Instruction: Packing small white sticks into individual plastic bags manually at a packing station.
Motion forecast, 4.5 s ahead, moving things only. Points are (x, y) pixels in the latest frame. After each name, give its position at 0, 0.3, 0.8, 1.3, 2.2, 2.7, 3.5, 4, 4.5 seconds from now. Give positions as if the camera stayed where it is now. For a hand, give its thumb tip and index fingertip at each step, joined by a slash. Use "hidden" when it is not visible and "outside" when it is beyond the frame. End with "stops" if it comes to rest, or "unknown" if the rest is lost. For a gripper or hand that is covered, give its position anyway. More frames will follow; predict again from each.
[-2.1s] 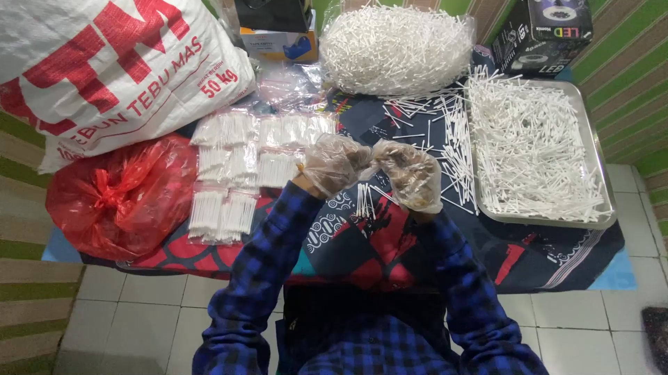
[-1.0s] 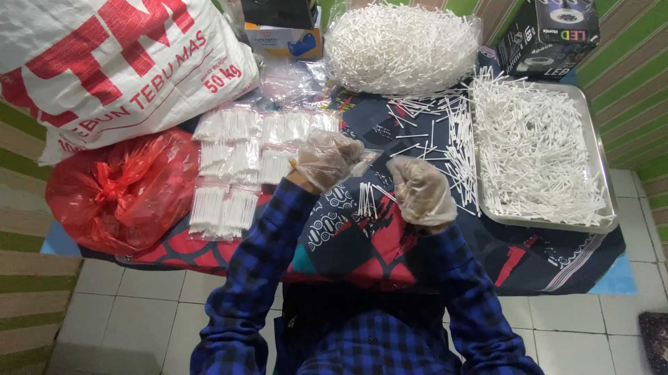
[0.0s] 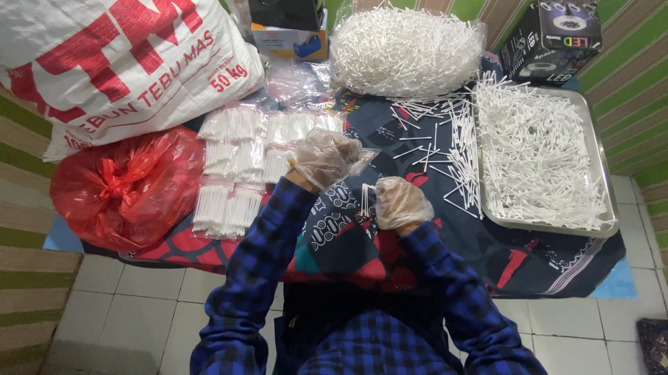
small clear zip bag: (363, 159) (365, 163) (379, 167) (373, 168) (364, 161) (363, 162) (367, 164) stops
few white sticks: (377, 194) (391, 172) (388, 161) hidden hidden hidden hidden hidden hidden
few white sticks: (364, 200) (364, 200) (364, 200) (364, 200) (364, 200) (365, 199) (396, 168) (375, 160) hidden
left hand: (354, 158)/(352, 153) (363, 156)/(352, 164) (374, 160)/(355, 167) (370, 158)/(357, 166) (354, 154)/(347, 162) (353, 158)/(346, 159) (374, 161)/(347, 168) (366, 158)/(356, 169) (358, 158)/(353, 166)
right hand: (368, 184)/(368, 178) (395, 170)/(392, 161) (393, 159)/(403, 152) (380, 157)/(391, 140) (359, 193)/(390, 196) (368, 200)/(370, 192) (390, 165)/(390, 162) (377, 163)/(384, 147) (371, 166)/(371, 157)

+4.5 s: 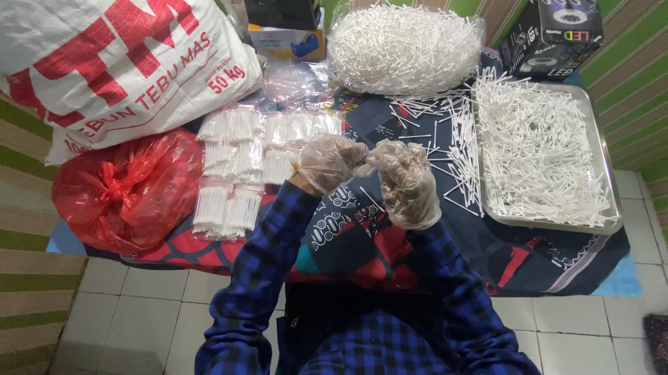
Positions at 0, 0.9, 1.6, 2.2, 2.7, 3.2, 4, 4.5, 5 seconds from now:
small clear zip bag: (365, 167) (356, 160) (372, 163) (369, 161) (375, 158) (382, 153) (377, 153) (377, 153) (384, 147)
single white stick: (372, 199) (374, 187) (391, 156) hidden hidden hidden hidden hidden hidden
left hand: (356, 156)/(351, 165) (349, 151)/(338, 158) (343, 152)/(343, 154) (336, 140)/(339, 137) (334, 139)/(339, 131) (384, 152)/(378, 115) (377, 153)/(376, 139) (381, 155)/(380, 135) (380, 152)/(380, 135)
right hand: (368, 164)/(368, 155) (386, 195)/(383, 188) (384, 140)/(388, 143) (380, 151)/(381, 144) (385, 155)/(385, 147) (385, 156)/(385, 146) (386, 159)/(384, 152) (385, 163)/(381, 155) (388, 153)/(388, 146)

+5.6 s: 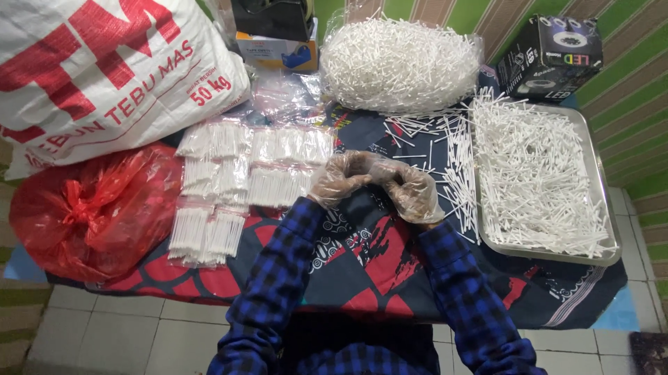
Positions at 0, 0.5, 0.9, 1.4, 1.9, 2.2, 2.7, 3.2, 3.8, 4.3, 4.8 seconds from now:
small clear zip bag: (380, 171) (383, 172) (381, 175) (374, 180) (368, 182) (366, 176) (365, 173) (365, 172) (365, 176) (368, 174) (370, 174)
left hand: (375, 176)/(376, 157) (374, 174)/(373, 168) (376, 175)/(373, 169) (375, 169)/(376, 163) (371, 166)/(373, 163) (366, 157)/(367, 156) (366, 161)/(362, 155) (371, 160)/(366, 152) (367, 167)/(367, 160) (371, 165)/(372, 158) (365, 157)/(365, 155)
right hand: (375, 177)/(379, 164) (385, 168)/(387, 158) (388, 166)/(388, 162) (387, 170)/(386, 173) (375, 169)/(375, 165) (370, 182)/(373, 168) (368, 185)/(372, 164) (369, 187)/(372, 170) (370, 185)/(371, 168) (375, 179)/(375, 169) (384, 170)/(382, 166)

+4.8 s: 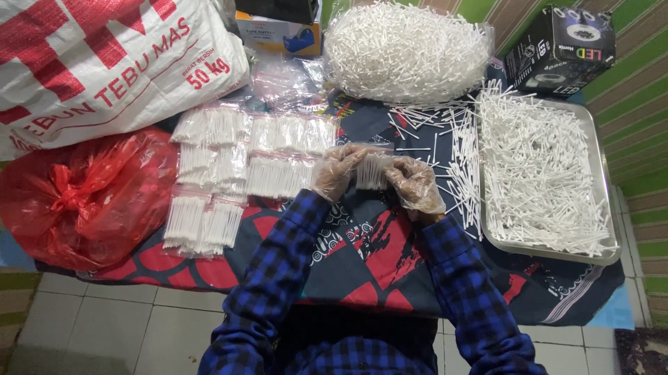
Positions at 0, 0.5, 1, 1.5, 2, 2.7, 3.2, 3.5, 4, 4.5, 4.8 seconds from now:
small clear zip bag: (373, 168) (382, 164) (384, 167) (383, 178) (382, 189) (378, 185) (313, 164) (259, 136) hidden hidden hidden
left hand: (367, 150)/(368, 148) (377, 166)/(379, 158) (374, 165)/(375, 160) (384, 163)/(382, 159) (383, 168)/(382, 165) (374, 157)/(374, 156) (313, 123)/(314, 122) (271, 111)/(260, 113) (276, 104)/(267, 113) (267, 97)/(255, 93) (285, 87)/(274, 78)
right hand: (387, 164)/(385, 159) (393, 158)/(393, 152) (397, 159)/(394, 157) (389, 159)/(389, 160) (377, 162)/(378, 167) (382, 168)/(384, 168) (327, 165)/(333, 147) (289, 148)/(302, 126) (307, 154)/(314, 141) (354, 155)/(360, 152) (396, 167)/(400, 169)

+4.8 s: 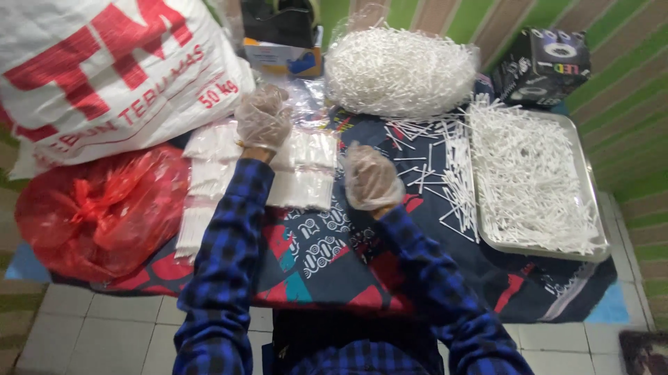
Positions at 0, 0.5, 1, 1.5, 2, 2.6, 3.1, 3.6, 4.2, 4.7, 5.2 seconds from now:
left hand: (295, 106)/(285, 98) (400, 186)/(400, 169) (419, 179)/(422, 171) (402, 181)/(410, 169) (408, 175)/(412, 169) (407, 168)/(404, 163) (407, 169)/(404, 165) (411, 171)/(410, 170) (418, 178)/(417, 176) (404, 162)/(398, 154) (401, 164)/(396, 156)
right hand: (399, 176)/(403, 179) (454, 201)/(456, 206) (445, 178)/(445, 182) (431, 174)/(443, 173) (448, 183)/(453, 173) (400, 172)/(401, 166) (398, 175)/(397, 168) (411, 161)/(414, 158) (431, 160)/(434, 158) (408, 172)/(409, 170) (405, 177)/(403, 176)

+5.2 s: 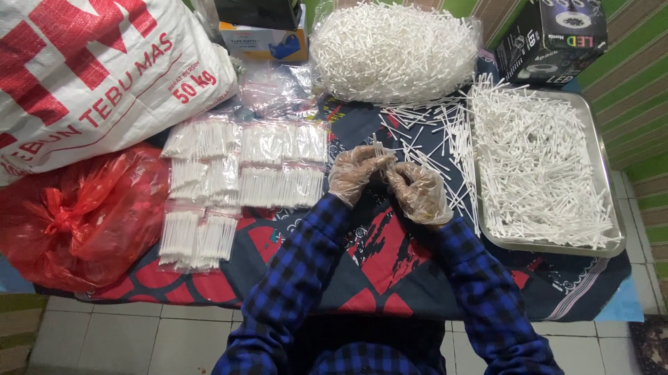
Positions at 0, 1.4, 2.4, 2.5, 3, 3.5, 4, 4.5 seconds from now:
small bundle of white sticks: (381, 159) (368, 146) (378, 158) (378, 158) (386, 163) stops
left hand: (388, 157)/(383, 149) (376, 145)/(374, 139) (386, 159)/(386, 150) (388, 160)/(387, 151) (394, 164)/(392, 155) (388, 162)/(385, 153) (393, 164)/(397, 158) (395, 168)/(393, 161)
right hand: (391, 172)/(389, 171) (444, 157)/(440, 160) (406, 145)/(407, 149) (401, 149)/(404, 150) (392, 161)/(393, 158) (387, 164)/(393, 157) (397, 158)/(399, 150) (388, 165)/(391, 156)

